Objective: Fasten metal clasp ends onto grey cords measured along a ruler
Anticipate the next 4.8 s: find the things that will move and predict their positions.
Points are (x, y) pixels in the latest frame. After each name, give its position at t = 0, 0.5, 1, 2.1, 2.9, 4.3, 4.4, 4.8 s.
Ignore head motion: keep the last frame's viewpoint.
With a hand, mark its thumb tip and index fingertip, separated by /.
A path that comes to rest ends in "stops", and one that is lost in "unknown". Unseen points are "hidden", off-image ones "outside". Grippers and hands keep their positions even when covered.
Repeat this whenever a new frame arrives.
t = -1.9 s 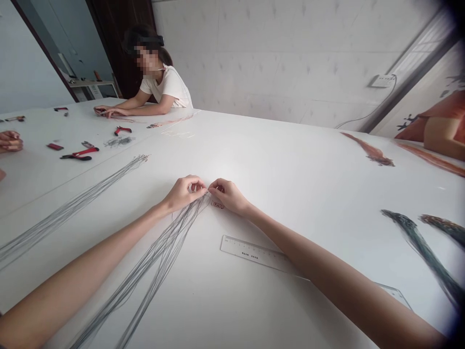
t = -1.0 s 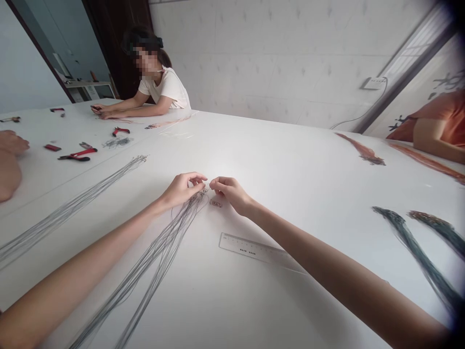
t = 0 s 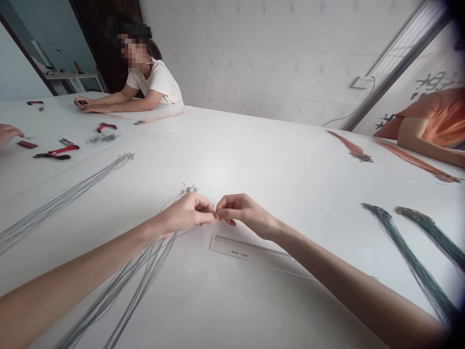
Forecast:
grey cord with metal clasp: (216, 216) (219, 223) (218, 231) stops
left hand: (215, 220)/(206, 225) (213, 223)/(212, 230) (209, 231)/(211, 239) (210, 246)/(211, 240) stops
right hand: (219, 215)/(221, 217) (228, 225)/(228, 228) (229, 234)/(228, 238) (228, 235)/(228, 241) stops

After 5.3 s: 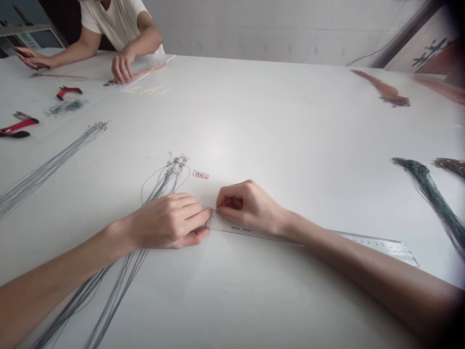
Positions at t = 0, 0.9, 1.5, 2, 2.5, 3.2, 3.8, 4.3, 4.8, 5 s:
grey cord with metal clasp: (214, 209) (223, 193) (227, 199) (229, 206) (230, 210) (231, 211) stops
left hand: (206, 222)/(204, 221) (213, 194)/(216, 200) (219, 200)/(220, 204) (222, 203)/(224, 213) (222, 207)/(228, 219) (222, 209)/(228, 221) (223, 210)/(229, 225) (222, 210)/(227, 222) stops
right hand: (227, 209)/(226, 217) (229, 192)/(234, 197) (233, 195)/(244, 198) (236, 204)/(246, 206) (236, 209)/(244, 211) (236, 210)/(245, 213) (237, 214)/(249, 217) stops

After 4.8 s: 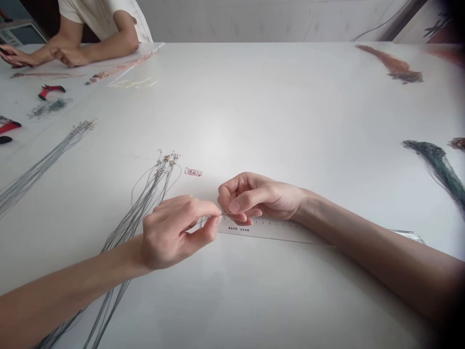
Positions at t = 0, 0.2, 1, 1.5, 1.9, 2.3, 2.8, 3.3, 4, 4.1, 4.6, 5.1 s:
grey cord with metal clasp: (224, 214) (224, 217) (223, 217) (224, 217) (223, 217) (223, 218) (225, 222) (226, 225) (226, 224) (226, 225) (225, 223) (222, 217)
left hand: (215, 211)/(219, 223) (216, 212)/(220, 224) (215, 212)/(219, 226) (217, 213)/(221, 227) (215, 212)/(220, 228) (214, 214)/(219, 231) (216, 218)/(220, 235) (217, 220)/(221, 235) (219, 221)/(221, 234) (219, 221)/(221, 233) (218, 219)/(222, 232) (215, 212)/(217, 223)
right hand: (231, 212)/(243, 215) (230, 215)/(241, 218) (229, 216)/(243, 218) (228, 216)/(244, 219) (229, 217)/(242, 219) (230, 219)/(235, 220) (231, 221)/(237, 221) (232, 224)/(237, 223) (231, 223)/(238, 222) (231, 223)/(237, 223) (233, 222)/(241, 225) (225, 218)/(230, 218)

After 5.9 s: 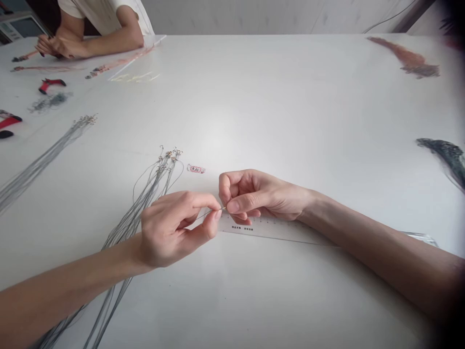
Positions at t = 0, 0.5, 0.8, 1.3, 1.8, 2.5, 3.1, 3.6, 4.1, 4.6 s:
left hand: (215, 206)/(214, 215) (215, 206)/(213, 217) (214, 207)/(213, 217) (216, 205)/(213, 220) (219, 209)/(216, 222) (218, 209)/(220, 221) (219, 212)/(223, 224) (219, 212)/(225, 227) stops
right hand: (228, 212)/(235, 204) (227, 211)/(232, 204) (228, 212)/(233, 205) (230, 213)/(232, 208) (231, 216)/(232, 212) (233, 216)/(233, 213) stops

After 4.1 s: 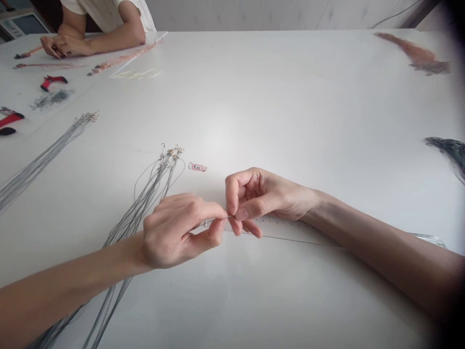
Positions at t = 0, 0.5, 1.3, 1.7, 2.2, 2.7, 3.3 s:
right hand: (237, 217)/(237, 215) (237, 218)/(239, 214) (238, 218)/(240, 214) (236, 218)/(240, 214) (237, 217)/(241, 213) (235, 218)/(238, 214) (231, 214)/(230, 209)

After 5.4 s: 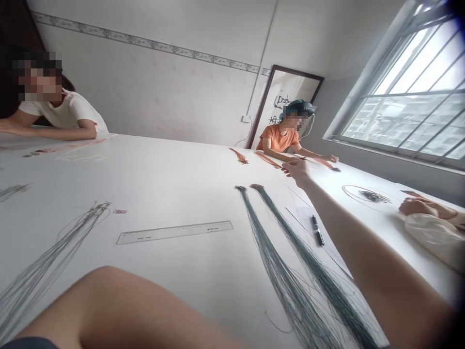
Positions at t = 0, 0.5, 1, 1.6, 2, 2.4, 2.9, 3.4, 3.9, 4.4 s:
grey cord with metal clasp: (283, 170) (263, 186) hidden hidden hidden hidden hidden hidden hidden hidden
grey cord with metal clasp: hidden hidden hidden hidden (109, 208) (92, 204) (100, 205) (104, 200) (104, 203) (109, 189)
right hand: (281, 163)/(281, 165) (261, 183)/(263, 182) (261, 182)/(262, 182) (183, 190)/(184, 194) (182, 190)/(184, 195) stops

